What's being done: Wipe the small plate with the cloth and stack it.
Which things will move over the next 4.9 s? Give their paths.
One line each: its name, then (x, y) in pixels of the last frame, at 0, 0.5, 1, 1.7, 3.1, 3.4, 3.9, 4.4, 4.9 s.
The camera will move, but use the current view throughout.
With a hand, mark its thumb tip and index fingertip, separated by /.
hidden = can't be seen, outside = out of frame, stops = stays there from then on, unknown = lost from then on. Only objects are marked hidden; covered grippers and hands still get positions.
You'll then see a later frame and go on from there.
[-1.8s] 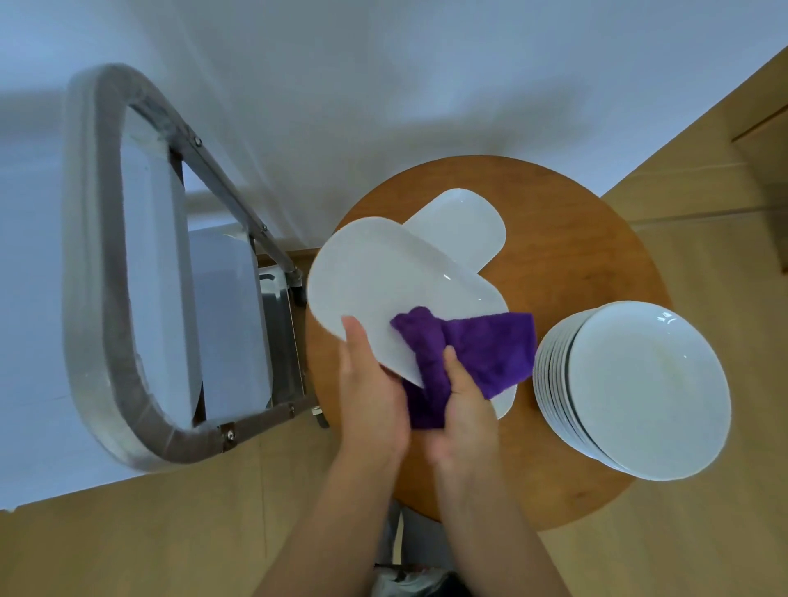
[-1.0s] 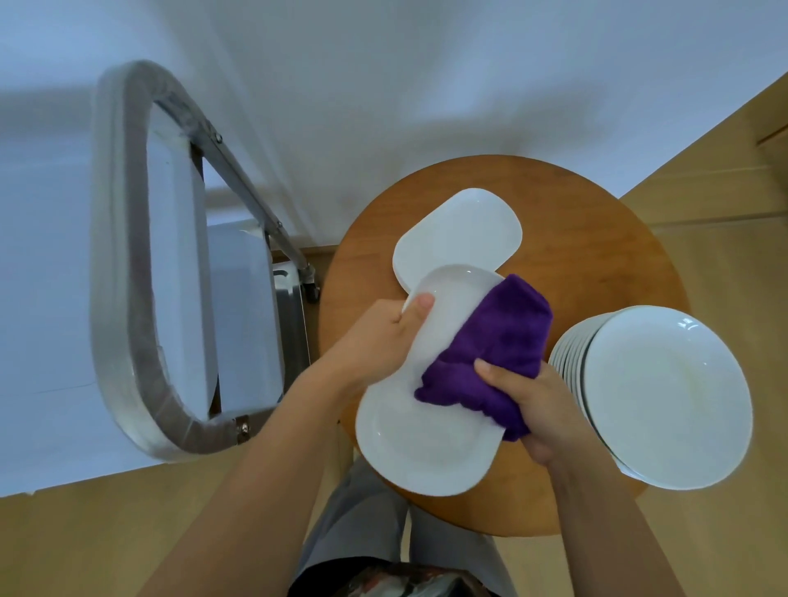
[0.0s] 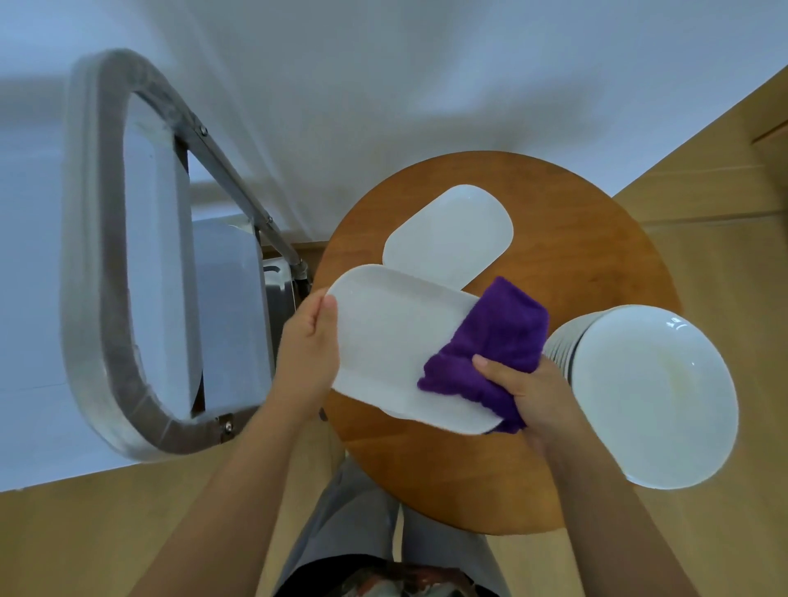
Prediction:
purple cloth: (490, 348) (475, 368) (511, 442) (479, 311) (563, 268) (494, 311) (497, 304) (500, 402) (493, 239)
small white oblong plate: (419, 350) (442, 394) (449, 353) (498, 344) (499, 347) (472, 320) (469, 291) (468, 298) (471, 305)
left hand: (328, 290)/(352, 300) (356, 277)/(399, 282) (380, 306)/(376, 302) (433, 301)/(473, 312) (384, 287)/(442, 294) (390, 309)/(435, 296) (495, 332)/(490, 304) (399, 313)/(390, 304) (387, 294)/(413, 300)
right hand: (466, 359)/(483, 341) (468, 378)/(450, 372) (494, 373)/(488, 366) (448, 347)/(468, 290) (548, 282)/(567, 249) (492, 322)/(499, 295) (468, 348)/(473, 336) (473, 351)/(472, 330) (472, 265)/(485, 225)

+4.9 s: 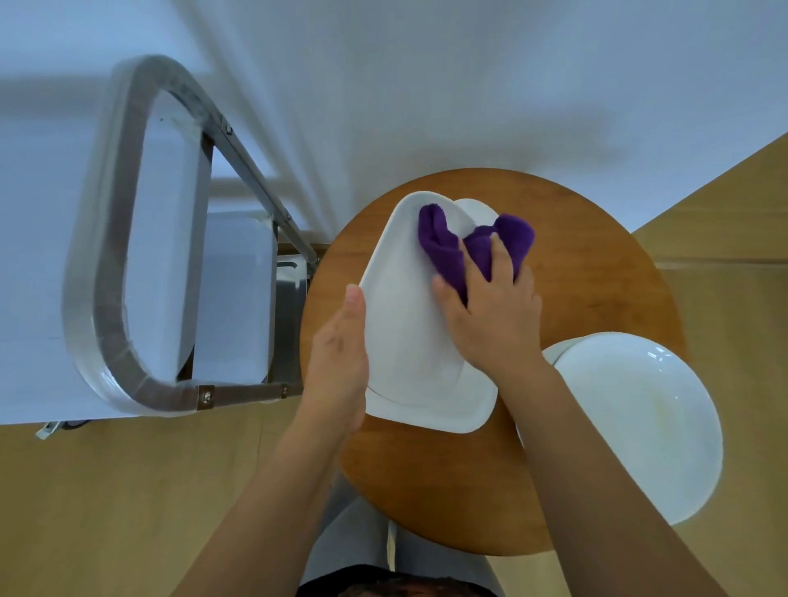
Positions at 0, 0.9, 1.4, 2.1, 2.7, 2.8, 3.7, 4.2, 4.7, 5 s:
purple cloth: (472, 249) (505, 320) (509, 316) (494, 356) (504, 388) (505, 390) (494, 348) (446, 324) (358, 333) (353, 359)
small white oblong plate: (416, 302) (454, 247) (450, 248) (442, 250) stops
small white oblong plate: (443, 406) (443, 406) (443, 406) (419, 375) (418, 375) (419, 371) (412, 362) (394, 372) (397, 345) (390, 337)
left hand: (349, 286)/(380, 296) (403, 207)/(405, 239) (385, 255)/(385, 233) (356, 347)/(357, 360) (350, 342)/(347, 344) (352, 336)/(350, 337) (337, 329)/(371, 344) (334, 321)/(368, 343) (312, 305)/(366, 322) (329, 316)/(358, 335)
right hand: (446, 271)/(467, 235) (517, 300)/(513, 318) (522, 295)/(516, 312) (513, 328)/(499, 340) (529, 364)/(520, 365) (529, 365)/(520, 367) (464, 352)/(506, 331) (414, 324)/(448, 296) (330, 356)/(336, 326) (327, 396)/(328, 368)

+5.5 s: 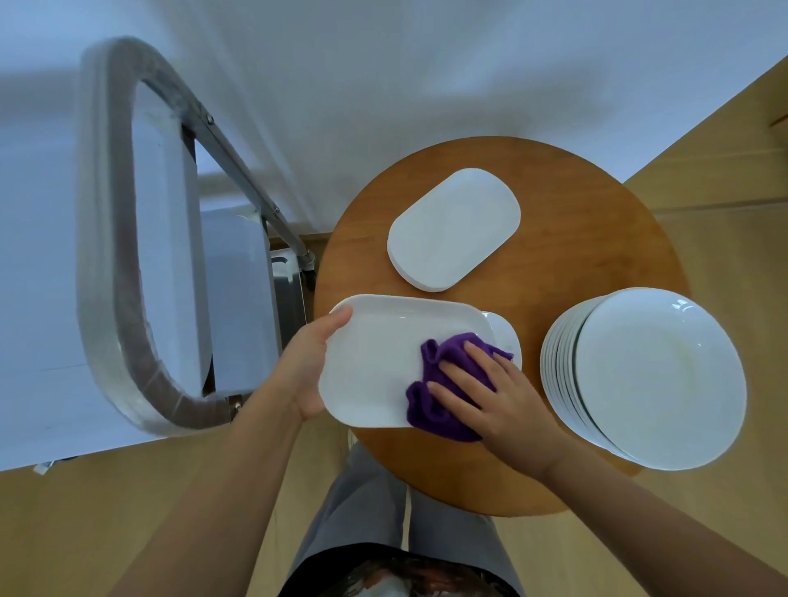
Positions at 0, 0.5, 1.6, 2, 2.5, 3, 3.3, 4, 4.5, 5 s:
purple cloth: (451, 384) (413, 352) (430, 324) (476, 319) (470, 366) (470, 366) (516, 345) (497, 336) (509, 419) (505, 452)
small white oblong plate: (406, 361) (388, 310) (425, 410) (427, 400) (414, 357) (385, 302) (423, 344) (454, 316) (459, 334) (433, 333)
left hand: (350, 308)/(363, 309) (377, 314)/(393, 321) (419, 346)/(434, 383) (390, 345)/(418, 372) (359, 305)/(386, 323) (337, 305)/(363, 292) (329, 278)/(353, 282) (383, 287)/(409, 297) (369, 269)/(376, 258) (378, 310)/(388, 282)
right hand: (453, 423)/(434, 376) (411, 389)/(423, 350) (419, 333)/(434, 275) (449, 317)/(458, 301) (444, 365)/(443, 349) (441, 352)/(451, 334) (482, 339)/(493, 322) (469, 323)/(486, 307) (468, 371)/(445, 380) (500, 384)/(473, 383)

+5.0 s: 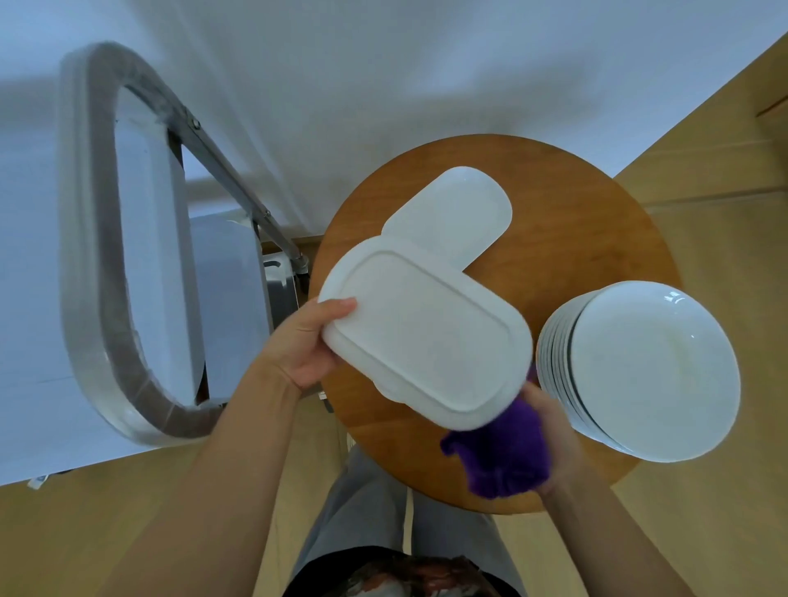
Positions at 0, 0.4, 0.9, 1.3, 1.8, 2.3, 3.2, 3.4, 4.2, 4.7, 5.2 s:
purple cloth: (502, 449) (519, 307) (398, 306) (414, 327) (489, 291) (433, 290) (532, 340) (494, 342) (500, 266) (424, 357) (540, 311)
small white oblong plate: (426, 332) (446, 338) (443, 321) (435, 312) (439, 324) (456, 379) (471, 366) (461, 305) (470, 323) (478, 298) (451, 236)
left hand: (369, 311)/(380, 283) (375, 293)/(423, 303) (370, 295)/(390, 278) (349, 296)/(409, 298) (361, 290)/(411, 295) (388, 304)/(430, 319) (357, 232)/(390, 258) (346, 221)/(366, 246) (382, 307)/(406, 294) (392, 280)/(429, 287) (375, 243)/(399, 240)
right hand: (495, 382)/(469, 381) (543, 261)/(510, 277) (346, 303)/(386, 262) (400, 334)/(428, 282) (497, 260)/(523, 243) (417, 258)/(428, 278) (506, 378)/(479, 328) (471, 359)/(486, 341) (479, 266)/(500, 239) (412, 373)/(395, 343) (522, 290)/(526, 275)

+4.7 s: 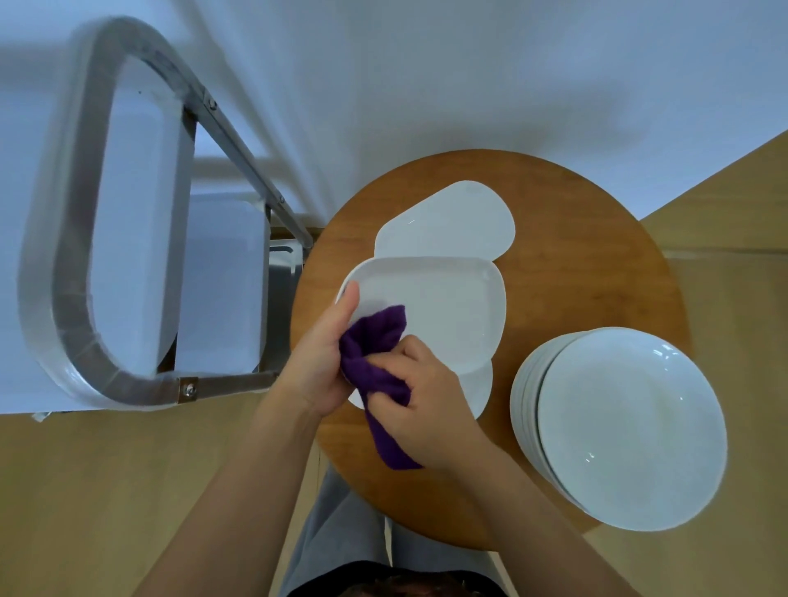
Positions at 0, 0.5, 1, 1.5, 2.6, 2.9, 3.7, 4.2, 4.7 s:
purple cloth: (376, 369) (513, 343) (499, 324) (494, 359) (491, 380) (483, 326) (442, 334) (387, 337) (401, 345)
small white oblong plate: (422, 320) (440, 242) (455, 230) (432, 231) stops
small white oblong plate: (468, 389) (468, 389) (468, 389) (414, 364) (375, 361) (356, 357) (363, 359) (379, 345) (385, 324)
left hand: (354, 286)/(398, 299) (363, 245)/(389, 246) (388, 244)/(361, 248) (350, 347)/(340, 353) (323, 309)/(364, 314) (311, 304)/(360, 313) (308, 310)/(367, 315) (309, 294)/(371, 316) (304, 291)/(371, 303)
right hand: (359, 383)/(350, 350) (498, 318)/(505, 303) (486, 299)/(505, 283) (488, 330)/(505, 321) (500, 371)/(509, 341) (444, 327)/(471, 295) (371, 317)/(414, 284) (323, 364)/(317, 331) (355, 376)/(357, 377)

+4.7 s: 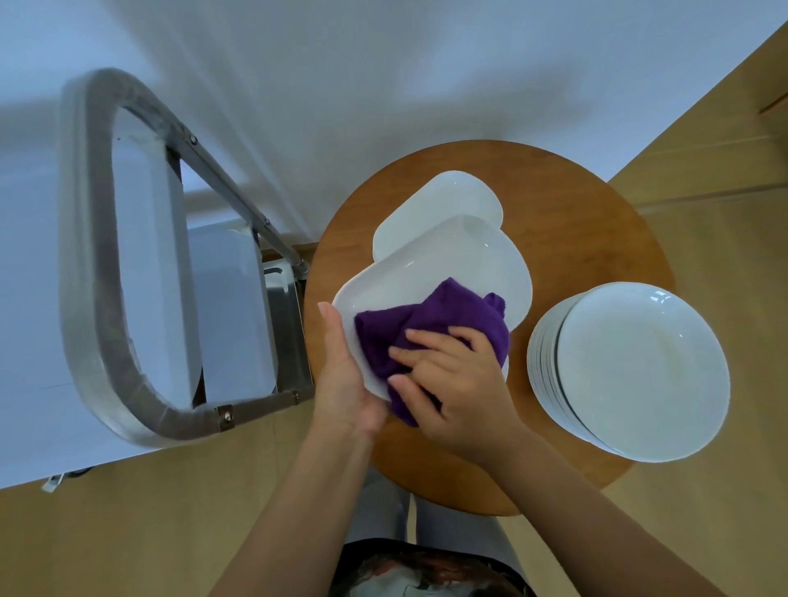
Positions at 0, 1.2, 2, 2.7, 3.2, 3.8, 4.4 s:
purple cloth: (431, 332) (517, 319) (473, 337) (470, 329) (523, 261) (477, 302) (409, 287)
small white oblong plate: (433, 308) (420, 348) (371, 325) (424, 370) (426, 321) (425, 364) (465, 359)
left hand: (329, 300)/(389, 301) (308, 301)/(363, 317) (328, 321)/(353, 326) (390, 299)/(421, 328) (294, 294)/(375, 293) (312, 310)/(350, 314) (353, 310)/(393, 303)
right hand: (396, 368)/(394, 370) (482, 353)/(513, 318) (432, 376)/(471, 342) (444, 375)/(467, 333) (481, 289)/(511, 273) (469, 346)/(482, 273) (386, 328)/(407, 272)

